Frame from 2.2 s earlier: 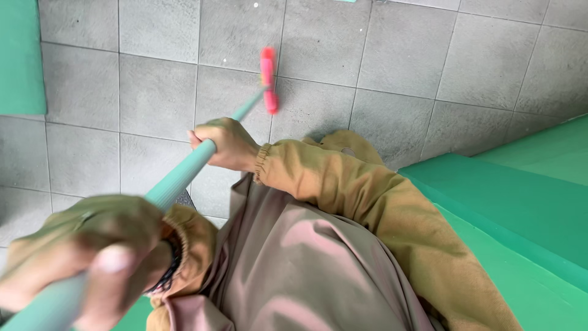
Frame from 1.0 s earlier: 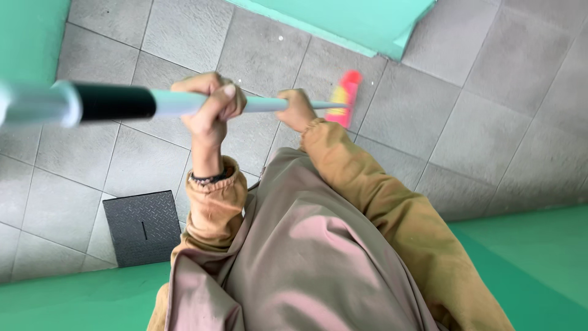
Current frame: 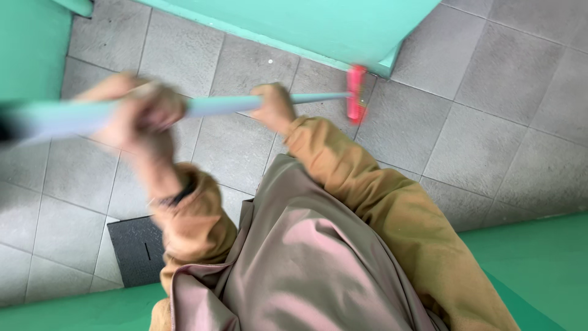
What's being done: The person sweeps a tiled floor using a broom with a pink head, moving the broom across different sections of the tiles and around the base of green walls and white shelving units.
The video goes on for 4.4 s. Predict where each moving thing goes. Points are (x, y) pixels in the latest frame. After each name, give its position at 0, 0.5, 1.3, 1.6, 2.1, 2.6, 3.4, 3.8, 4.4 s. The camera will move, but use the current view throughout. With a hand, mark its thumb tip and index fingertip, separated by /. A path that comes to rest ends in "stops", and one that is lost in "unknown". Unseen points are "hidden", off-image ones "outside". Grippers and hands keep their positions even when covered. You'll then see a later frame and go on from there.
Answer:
broom with pink head and white handle: (237, 104) (249, 97) (292, 88) (271, 111) (323, 87) (293, 93) (479, 45) (515, 48) outside
left hand: (143, 95)/(141, 118) (211, 86)/(201, 113) (273, 56)/(254, 88) (204, 90)/(203, 120) (312, 42)/(292, 63) (281, 73)/(251, 97) outside outside/(572, 15) outside
right hand: (252, 108)/(251, 107) (255, 94)/(262, 98) (292, 96)/(294, 89) (272, 118)/(272, 113) (325, 100)/(325, 91) (282, 93)/(293, 101) (413, 60)/(416, 60) (473, 55)/(473, 56) (511, 9)/(515, 10)

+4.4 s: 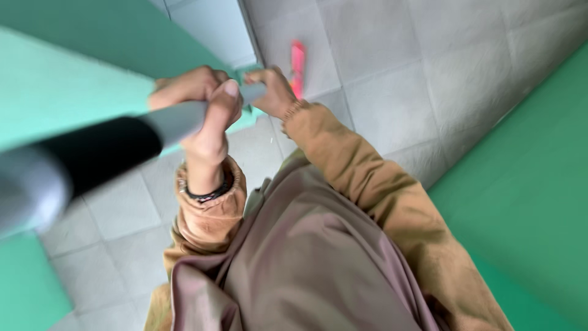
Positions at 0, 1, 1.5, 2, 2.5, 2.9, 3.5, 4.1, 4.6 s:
broom with pink head and white handle: (250, 94) (258, 20) outside outside outside outside outside outside outside
left hand: (231, 90)/(216, 120) outside outside outside outside outside outside outside outside
right hand: (247, 97)/(252, 93) (269, 42)/(267, 40) outside outside outside outside outside outside outside

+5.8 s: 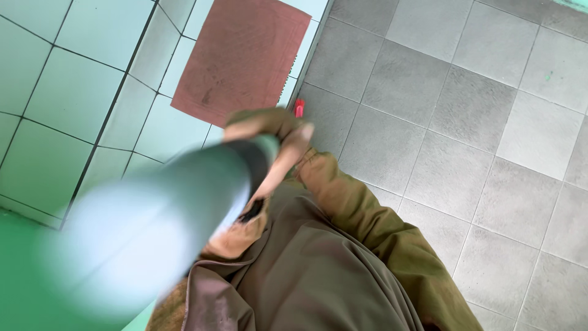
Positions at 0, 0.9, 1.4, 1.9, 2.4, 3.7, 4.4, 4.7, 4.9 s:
broom with pink head and white handle: (268, 149) (279, 60) (265, 25) (293, 34) outside outside outside outside outside
left hand: (302, 130)/(277, 149) (272, 3)/(253, 26) outside outside outside outside outside outside outside
right hand: (260, 140)/(256, 139) (276, 78)/(277, 76) (276, 55)/(274, 50) (302, 64)/(301, 61) outside outside outside outside outside

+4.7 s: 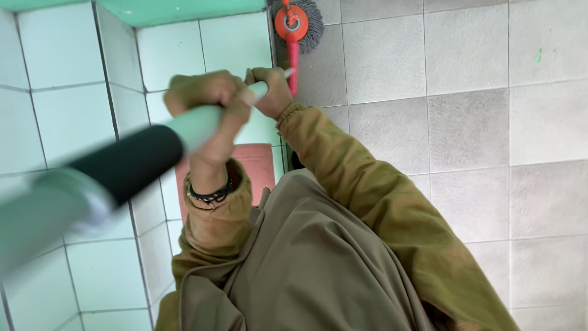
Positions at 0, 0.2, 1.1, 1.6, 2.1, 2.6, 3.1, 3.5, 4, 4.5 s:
broom with pink head and white handle: (256, 91) (266, 88) (272, 29) outside outside outside outside outside outside outside
left hand: (247, 94)/(220, 120) (230, 59)/(211, 82) outside outside outside outside outside outside outside outside
right hand: (243, 80)/(254, 88) (273, 85)/(275, 84) (274, 38)/(278, 45) (326, 7)/(328, 7) outside outside outside outside outside outside

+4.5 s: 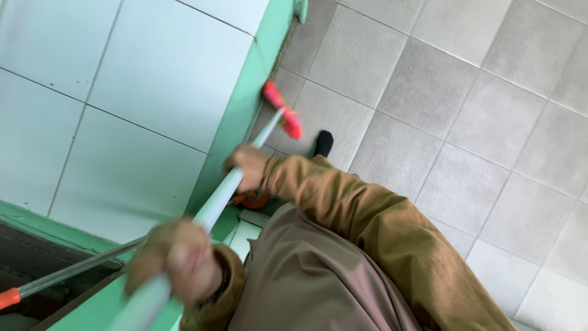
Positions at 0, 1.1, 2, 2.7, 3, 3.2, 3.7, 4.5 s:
broom with pink head and white handle: (223, 191) (273, 67) outside outside outside outside (428, 42) (454, 57)
left hand: (177, 241)/(177, 259) (209, 54)/(213, 73) outside outside outside outside outside outside
right hand: (231, 180)/(238, 177) (278, 84)/(273, 79) outside (351, 9)/(353, 14) outside (368, 48)/(370, 48) (399, 72)/(400, 70) (417, 78)/(414, 81)

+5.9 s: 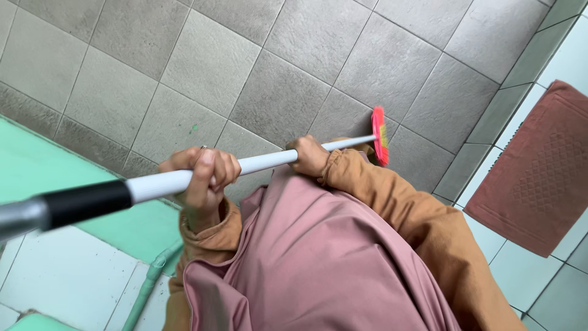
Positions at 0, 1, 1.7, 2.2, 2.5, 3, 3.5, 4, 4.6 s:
broom with pink head and white handle: (269, 160) (429, 96) (453, 60) (464, 8) (422, 15) outside outside outside outside
left hand: (210, 154)/(201, 183) (434, 73)/(438, 70) (518, 15)/(489, 45) outside outside outside outside outside outside
right hand: (287, 157)/(285, 156) (409, 103)/(412, 111) (411, 67)/(423, 78) (392, 26)/(403, 31) (392, 47)/(396, 51) (381, 8)/(388, 11) (368, 6)/(374, 7) outside outside

